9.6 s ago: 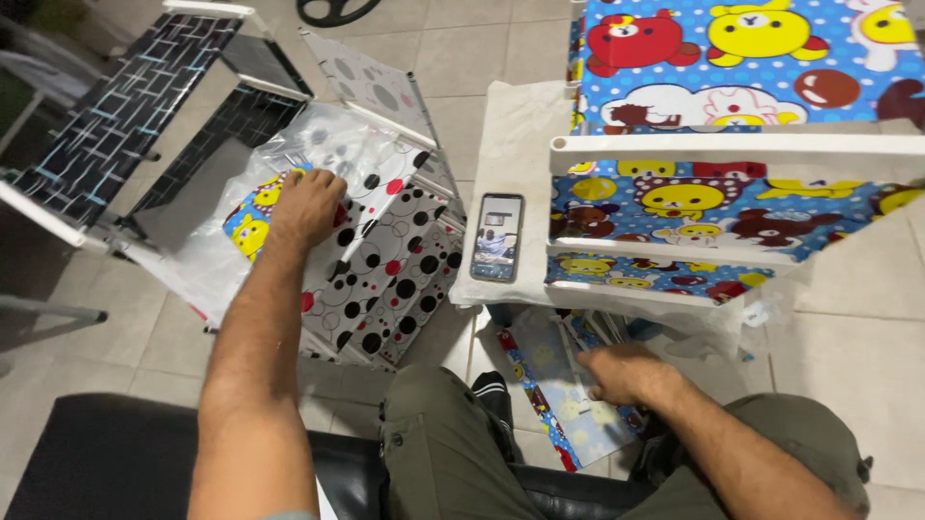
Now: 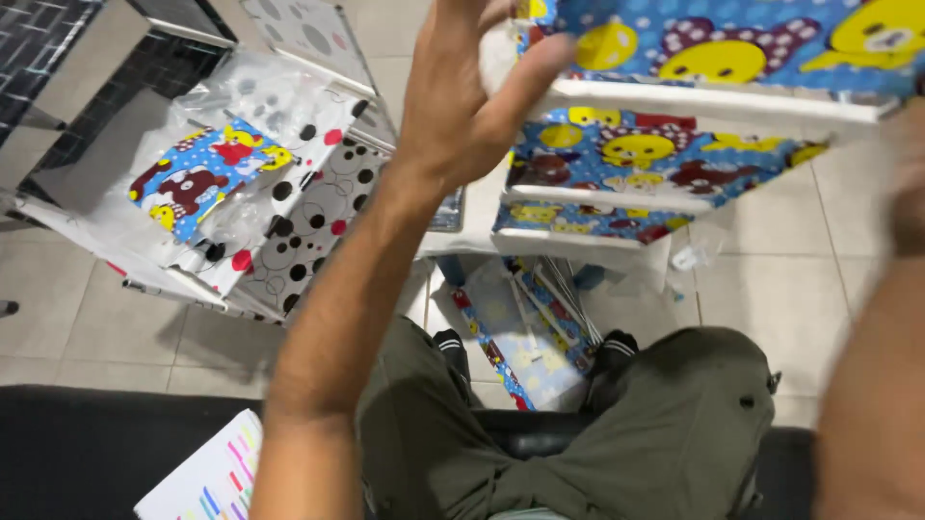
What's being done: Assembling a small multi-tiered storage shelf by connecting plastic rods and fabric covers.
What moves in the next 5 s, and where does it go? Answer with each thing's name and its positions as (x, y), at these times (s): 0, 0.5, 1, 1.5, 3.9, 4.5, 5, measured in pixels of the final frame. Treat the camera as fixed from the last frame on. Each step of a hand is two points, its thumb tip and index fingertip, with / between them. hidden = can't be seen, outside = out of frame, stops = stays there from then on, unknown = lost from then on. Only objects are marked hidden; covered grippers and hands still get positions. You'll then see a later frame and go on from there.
blue cartoon-print shelf unit: (665, 123) (676, 126) (629, 114) (590, 165) stops
small blue cartoon fabric panel: (715, 43) (711, 33) (664, 29) hidden hidden hidden hidden
large blue cartoon fabric cover: (517, 335) (517, 335) (517, 335) (517, 335) (517, 335) (517, 335) (535, 353)
left hand: (569, 62)/outside (522, 107)/(548, 97) (499, 94)/(530, 68) (548, 334)/(553, 327) unknown

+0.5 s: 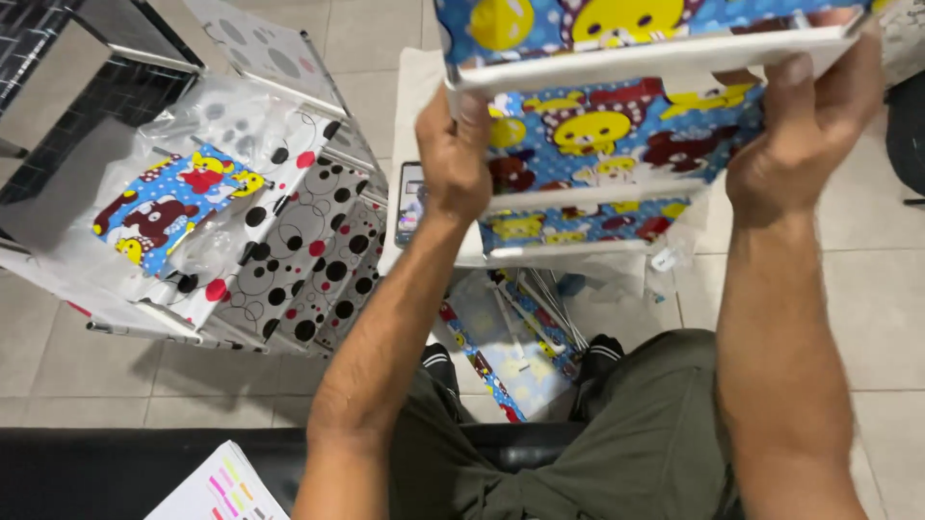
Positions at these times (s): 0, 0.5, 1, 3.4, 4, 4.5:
blue cartoon-print shelf unit: (622, 116) (578, 106) (545, 158) stops
small blue cartoon fabric panel: (643, 22) (600, 20) hidden hidden hidden hidden
left hand: (472, 104)/(502, 94) (451, 93)/(483, 66) (525, 331)/(529, 324) unknown
right hand: (792, 63)/(803, 45) (718, 81)/(727, 49) (917, 458)/(881, 387) (521, 304)/(520, 303) (482, 355)/(487, 352) (481, 354)/(488, 359)

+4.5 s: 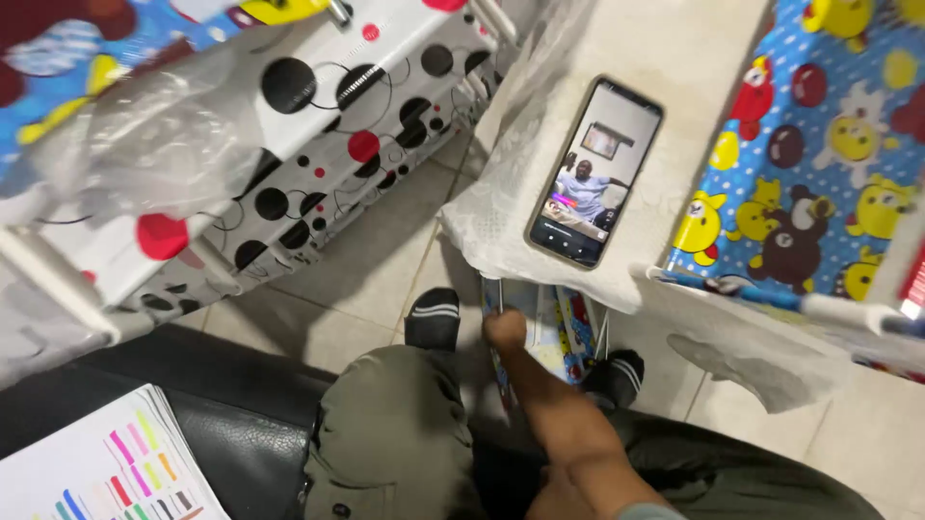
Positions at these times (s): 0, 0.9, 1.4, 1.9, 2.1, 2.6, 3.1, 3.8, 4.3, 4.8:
large blue cartoon fabric cover: (542, 332) (583, 361) (595, 440) (635, 511) outside outside outside outside outside outside
silver metal rod: (484, 303) (656, 430) (624, 437) (654, 481) (642, 475) outside (803, 519) outside outside outside
silver metal rod: (502, 300) (655, 419) (617, 407) (670, 464) (674, 468) outside (822, 451) outside (826, 502) outside
right hand: (493, 312)/(497, 319) (620, 424)/(623, 416) (600, 444)/(601, 433) outside/(652, 512) outside outside outside outside outside outside

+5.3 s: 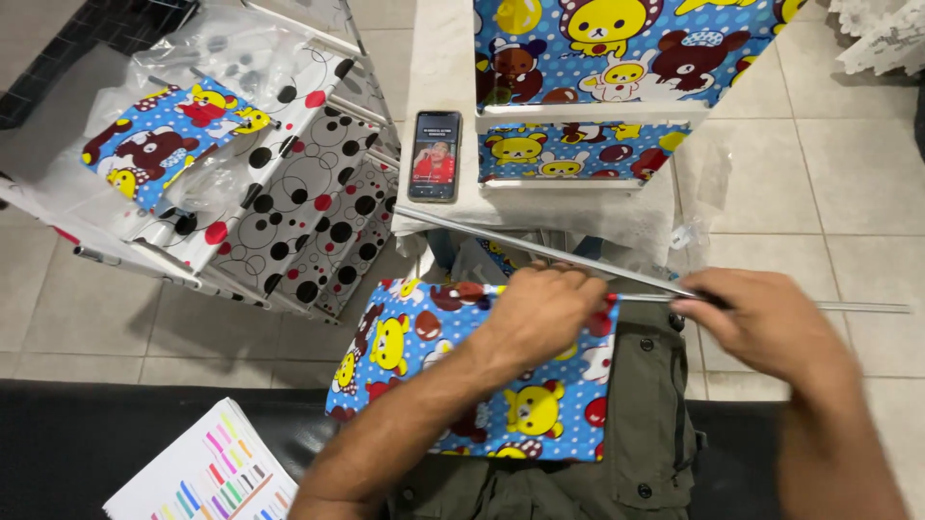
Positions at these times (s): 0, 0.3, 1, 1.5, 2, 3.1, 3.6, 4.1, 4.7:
large blue cartoon fabric cover: (477, 373) (483, 358) (515, 375) (507, 367) (516, 360) (464, 393) (485, 368) (482, 368) (467, 380)
silver metal rod: (708, 300) (674, 296) (577, 286) (536, 277) (525, 272) (469, 350) (497, 285) (489, 295) (525, 328)
silver metal rod: (564, 257) (575, 245) (568, 248) (622, 211) (615, 208) (727, 265) (599, 377) (501, 437) (719, 379)
left hand: (586, 302)/(586, 297) (570, 294)/(566, 292) (629, 301)/(624, 304) (609, 286)/(598, 286) (611, 281)/(612, 279) (579, 349)/(586, 335) (572, 297)/(567, 285) (569, 339)/(580, 317) (568, 408)/(577, 391)
right hand: (681, 310)/(685, 291) (690, 308)/(692, 288) (693, 307)/(692, 290) (724, 288)/(723, 277) (708, 285)/(707, 279) (757, 366)/(756, 360) (669, 454)/(689, 426) (654, 437)/(623, 413) (810, 442)/(803, 422)

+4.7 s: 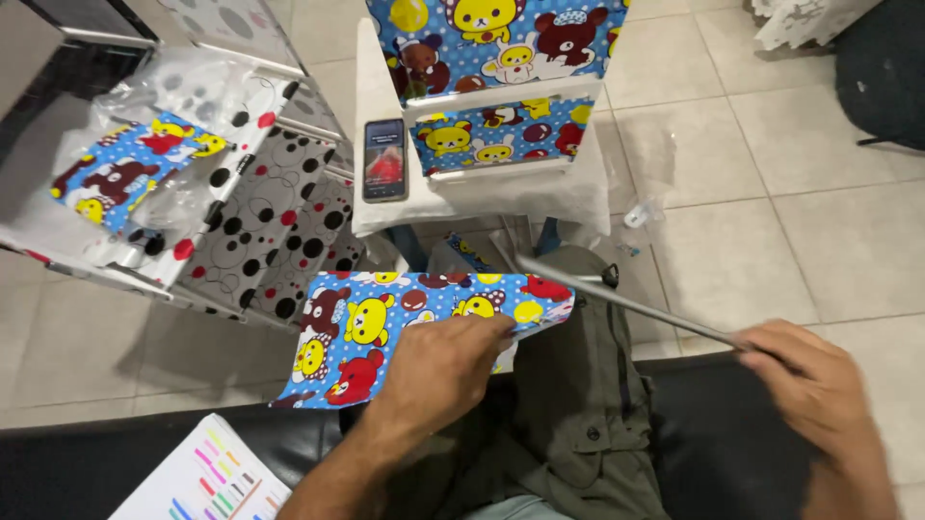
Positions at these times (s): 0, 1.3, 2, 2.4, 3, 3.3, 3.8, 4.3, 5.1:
large blue cartoon fabric cover: (412, 329) (451, 328) (448, 328) (467, 316) (503, 304) (503, 302) (504, 302) (508, 299) (405, 233)
silver metal rod: (460, 277) (490, 281) (485, 276) (491, 267) (507, 254) (508, 255) (506, 254) (510, 251) (457, 276)
silver metal rod: (658, 315) (713, 379) (604, 376) (517, 356) (527, 355) (522, 357) (519, 356) (525, 352) (409, 215)
left hand: (506, 342)/(513, 327) (531, 352)/(535, 340) (583, 393)/(574, 391) (578, 365)/(579, 359) (597, 362)/(592, 360) (601, 363)/(594, 362) (605, 364)/(598, 364) (607, 362)/(602, 363) (488, 231)/(480, 225)
right hand: (740, 356)/(732, 339) (834, 420)/(811, 394) (776, 383)/(759, 371) (668, 367)/(661, 345) (654, 341)/(662, 336) (643, 349)/(655, 340) (624, 358)/(642, 354) (621, 361)/(647, 338) (604, 238)/(605, 215)

